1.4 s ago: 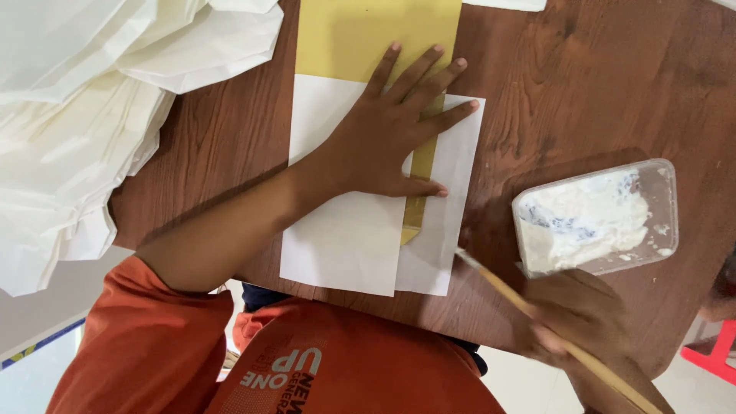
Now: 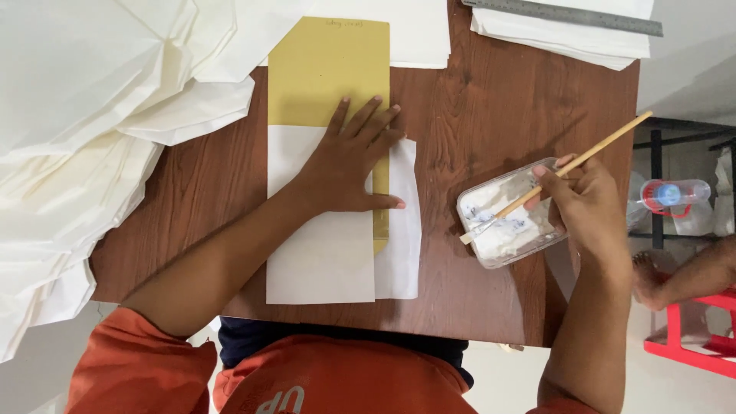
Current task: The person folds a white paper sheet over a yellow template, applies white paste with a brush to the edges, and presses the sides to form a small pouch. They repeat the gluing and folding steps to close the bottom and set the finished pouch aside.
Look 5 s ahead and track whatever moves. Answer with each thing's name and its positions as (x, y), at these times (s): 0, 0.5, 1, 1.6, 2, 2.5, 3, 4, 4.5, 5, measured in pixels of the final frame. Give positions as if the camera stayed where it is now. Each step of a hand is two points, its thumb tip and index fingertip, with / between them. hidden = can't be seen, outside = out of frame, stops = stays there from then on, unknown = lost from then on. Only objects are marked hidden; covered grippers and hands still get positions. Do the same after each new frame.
white paper sheet folded into a pouch: (339, 216) (339, 215) (328, 219) (333, 219) (328, 218) (324, 211) (319, 211) stops
left hand: (404, 207)/(405, 123) (404, 208)/(400, 135) (389, 172)/(387, 143) (337, 167)/(344, 168) (328, 182)/(345, 166) (333, 182)/(347, 164) (330, 182)/(355, 144) (336, 170)/(344, 145) stops
right hand: (536, 166)/(557, 168) (589, 156)/(605, 167) (427, 276)/(440, 238) (422, 224)/(410, 187) (405, 202)/(378, 164) (393, 181)/(365, 151) (375, 185)/(350, 176) (353, 294)/(365, 290) (365, 297)/(363, 290) (343, 313)/(339, 308)

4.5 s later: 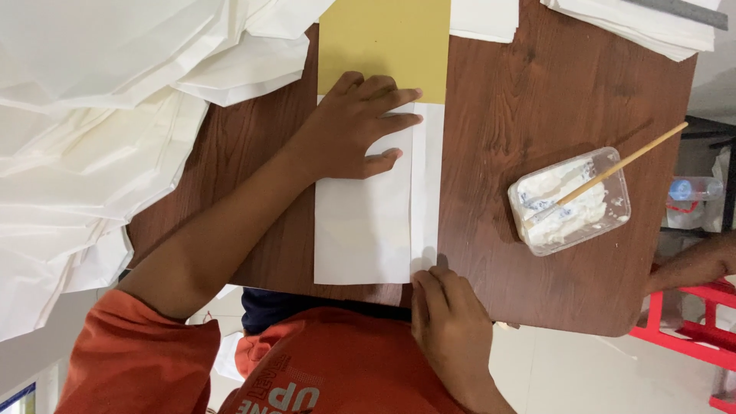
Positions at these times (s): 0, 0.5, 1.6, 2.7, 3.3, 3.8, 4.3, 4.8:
white paper sheet folded into a pouch: (378, 192) (376, 193) (377, 190) (370, 190) (368, 208) (371, 225) (371, 239) (372, 245)
yellow card template: (384, 46) (384, 46) (384, 46) (384, 46) (383, 44) (376, 76) stops
left hand: (398, 150)/(412, 123) (398, 153)/(414, 124) (395, 146)/(412, 119) (330, 267)/(357, 250) (304, 255)/(351, 220) (349, 273)/(366, 225) (390, 262)/(402, 265) (394, 271)/(406, 273)
right hand: (421, 282)/(420, 275) (402, 297)/(398, 292) (408, 348)/(403, 280) (475, 260)/(459, 249) (473, 261)/(458, 254) (409, 256)/(404, 257) (415, 265)/(399, 255) (391, 273)/(396, 264)

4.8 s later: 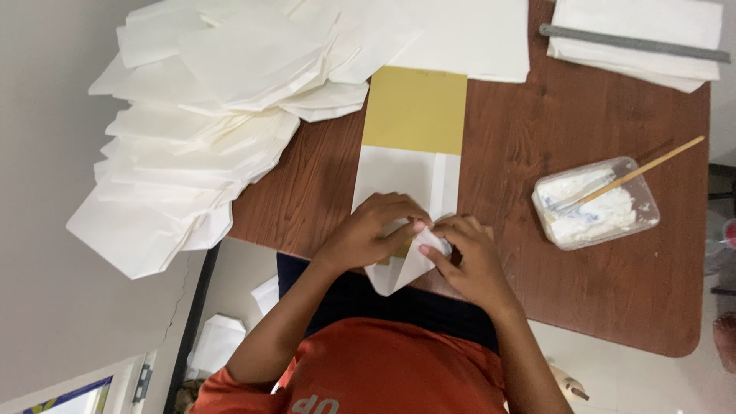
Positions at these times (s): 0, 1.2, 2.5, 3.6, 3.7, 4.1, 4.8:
white paper sheet folded into a pouch: (405, 213) (403, 191) (399, 193) (401, 192) (401, 193) (401, 195) (401, 206)
yellow card template: (415, 109) (414, 92) (410, 96) (410, 90) (409, 90) (411, 91) (413, 100)
left hand: (420, 224)/(430, 225) (411, 202)/(416, 202) (395, 185)/(393, 188) (393, 175)/(394, 173) (392, 177)/(394, 174) (390, 200)/(403, 180) (385, 201)/(405, 181)
right hand: (421, 246)/(426, 241) (427, 219)/(426, 222) (408, 192)/(415, 204) (410, 188)/(413, 186) (411, 187)/(414, 185) (413, 194)/(412, 193) (391, 325)/(378, 296)

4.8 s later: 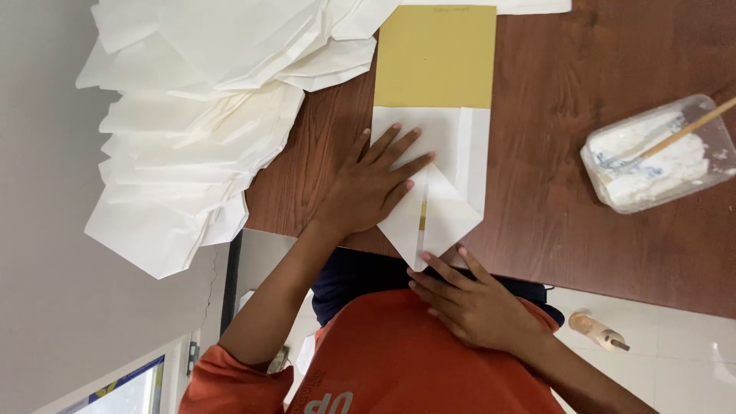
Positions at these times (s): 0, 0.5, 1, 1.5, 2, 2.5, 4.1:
wooden-handled paste brush: (679, 135) (679, 135) (679, 135) (679, 135) outside outside hidden
white paper sheet folded into a pouch: (428, 184) (440, 193) (450, 188) (465, 179) (485, 194) (517, 105) (480, 114)
yellow card template: (435, 58) (435, 67) (444, 62) (448, 65) (442, 83) (476, 2) (462, 16)
left hand: (410, 180)/(431, 155) (427, 188)/(440, 159) (446, 169)/(439, 166) (466, 165)/(423, 105) (483, 193)/(427, 120) (521, 94)/(485, 39) (487, 105)/(480, 102)
right hand: (427, 312)/(411, 282) (455, 250)/(457, 234) (498, 228)/(494, 212) outside outside outside unknown

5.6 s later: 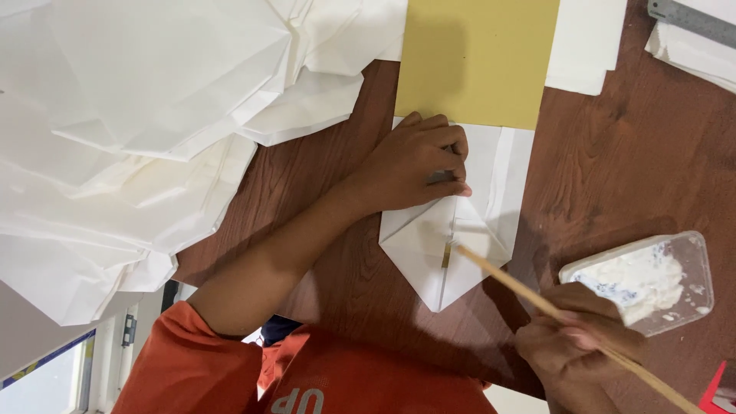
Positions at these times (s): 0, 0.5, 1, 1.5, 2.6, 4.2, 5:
wooden-handled paste brush: (587, 334) (597, 290) (605, 278) (609, 250) (599, 255) (686, 294) (686, 272)
white paper sheet folded into a pouch: (455, 209) (453, 210) (453, 210) (454, 212) (451, 211) (454, 218) (439, 230)
left hand: (469, 193)/(453, 190) (468, 192)/(452, 191) (469, 191)/(452, 192) (472, 190)/(453, 192) (468, 191)/(453, 189) (470, 172)/(454, 184) (412, 238)/(400, 228)
right hand: (596, 334)/(575, 324) (628, 289)/(619, 297) (648, 296)/(631, 281) (661, 256)/(640, 254) (666, 255)/(634, 260) outside outside/(732, 290)

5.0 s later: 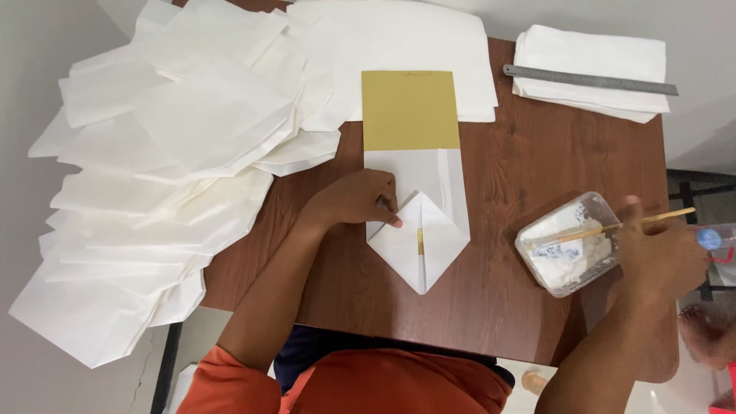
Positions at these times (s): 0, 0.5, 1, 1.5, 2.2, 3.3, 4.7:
left hand: (398, 225)/(388, 222) (391, 217)/(384, 210) (393, 212)/(382, 207) (383, 215)/(380, 215) (377, 216)/(387, 212) (401, 237)/(382, 228) (398, 255)/(382, 240)
right hand: (631, 197)/(643, 231) (432, 223)/(442, 216) (434, 222)/(435, 217) (434, 222)/(433, 220) (412, 220)/(417, 231) (418, 226)/(417, 224) (414, 266)/(414, 218)

